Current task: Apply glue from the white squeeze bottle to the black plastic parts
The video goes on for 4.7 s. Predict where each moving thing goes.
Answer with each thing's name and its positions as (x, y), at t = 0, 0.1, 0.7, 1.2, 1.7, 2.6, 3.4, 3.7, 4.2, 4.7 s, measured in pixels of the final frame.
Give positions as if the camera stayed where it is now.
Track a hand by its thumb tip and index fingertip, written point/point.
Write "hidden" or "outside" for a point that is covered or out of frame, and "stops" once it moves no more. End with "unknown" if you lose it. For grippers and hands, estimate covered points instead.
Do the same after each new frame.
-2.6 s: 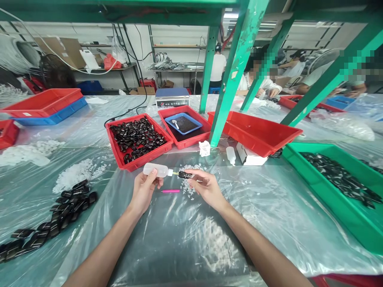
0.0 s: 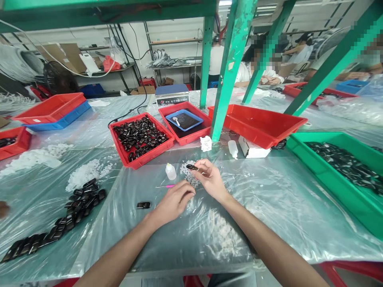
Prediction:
black plastic part: (191, 167) (189, 170) (183, 177) (180, 179) (105, 199) hidden hidden hidden hidden hidden
black plastic part: (144, 205) (144, 205) (144, 205) (144, 205) (144, 205) (167, 195) (198, 167) (194, 173) (190, 194) (200, 168)
left hand: (192, 192)/(194, 197) (185, 182)/(186, 187) (178, 173)/(179, 178) (181, 179)/(181, 177) (103, 198)/(101, 198) (167, 199)/(168, 193) (192, 186)/(194, 188) (163, 170)/(166, 170) (152, 159)/(154, 160) (172, 177)/(172, 157)
right hand: (191, 170)/(196, 168) (189, 172)/(194, 170) (184, 181)/(187, 176) (182, 182)/(183, 175) (183, 180)/(183, 173) (179, 189)/(175, 187) (198, 161)/(197, 168) (193, 170)/(191, 177) (179, 196)/(192, 200) (198, 166)/(196, 165)

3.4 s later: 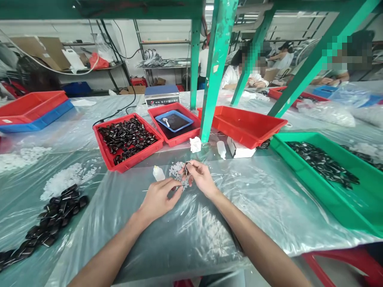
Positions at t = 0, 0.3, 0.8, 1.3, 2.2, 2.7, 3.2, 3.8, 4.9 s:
white squeeze glue bottle: (159, 173) (159, 173) (159, 173) (157, 172) (145, 170) (149, 164) (150, 168) stops
black plastic part: (186, 168) (182, 174) (179, 196) (188, 169) (181, 164) (179, 166) (181, 166) (179, 166) (178, 170)
left hand: (180, 187)/(182, 190) (149, 172)/(152, 173) (137, 161)/(140, 163) (161, 180)/(160, 159) (142, 162)/(151, 166) (142, 158)/(150, 162) (148, 160)/(156, 167) (152, 162)/(155, 172) (152, 162)/(157, 169)
right hand: (186, 162)/(185, 169) (180, 172)/(180, 178) (167, 199)/(180, 202) (186, 167)/(185, 167) (182, 167)/(181, 164) (180, 168)/(181, 166) (181, 167)/(181, 166) (181, 167)/(180, 167) (180, 169)/(178, 169)

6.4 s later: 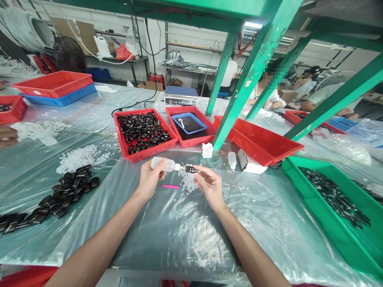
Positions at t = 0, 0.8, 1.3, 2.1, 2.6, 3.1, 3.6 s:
white squeeze glue bottle: (163, 164) (163, 155) (167, 165) stops
black plastic part: (191, 169) (195, 168) (195, 168) (190, 171) (187, 174) stops
left hand: (166, 158)/(169, 164) (168, 157)/(167, 155) (173, 168)/(166, 156) (182, 184)/(183, 187) (182, 173)/(180, 172) (184, 175)/(183, 174) (184, 175)/(185, 173)
right hand: (194, 173)/(192, 167) (196, 171)/(198, 166) (195, 171)/(199, 168) (191, 174)/(195, 170) (187, 177)/(191, 174) stops

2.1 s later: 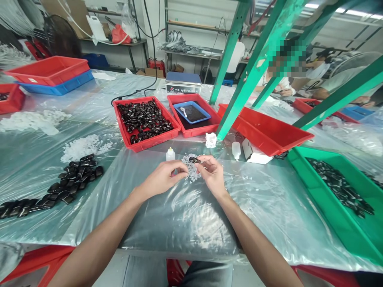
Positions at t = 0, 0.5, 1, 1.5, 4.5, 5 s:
handful of black plastic parts: hidden hidden hidden hidden (147, 109) (139, 143)
left hand: (186, 173)/(186, 176) (186, 162)/(184, 161) (187, 164)/(186, 163) (187, 165)/(189, 163) (152, 113)/(149, 109) (154, 145)/(154, 142)
right hand: (195, 163)/(199, 159) (191, 167)/(194, 163) stops

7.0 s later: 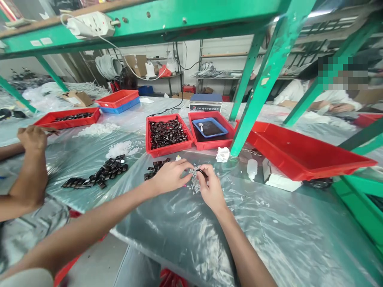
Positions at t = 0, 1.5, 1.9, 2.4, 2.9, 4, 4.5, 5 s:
left hand: (191, 175)/(193, 172) (179, 160)/(177, 155) (183, 169)/(181, 162) (182, 163)/(181, 160) (180, 164)/(176, 159) (174, 151)/(176, 157) (179, 155)/(181, 161) (179, 158)/(181, 161)
right hand: (198, 172)/(197, 172) (205, 168)/(203, 164) (202, 169)/(204, 167) (201, 169)/(202, 168) (201, 169)/(202, 168) (199, 170)/(200, 168) (200, 170)/(199, 166) (198, 172)/(197, 168)

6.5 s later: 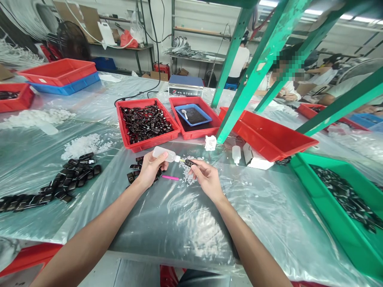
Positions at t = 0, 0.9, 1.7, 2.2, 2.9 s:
white squeeze glue bottle: (165, 155) (164, 155) (164, 153) (175, 162) (173, 164)
black plastic part: (189, 163) (190, 162) (193, 160) (198, 158) (199, 158)
left hand: (168, 152)/(171, 156) (168, 152)/(171, 155) (168, 153)/(171, 153) (180, 167)/(177, 159) (180, 187)/(177, 189)
right hand: (191, 165)/(188, 161) (193, 164)/(190, 159) (195, 162)/(194, 159) (198, 161)/(202, 160) (199, 161)/(202, 160)

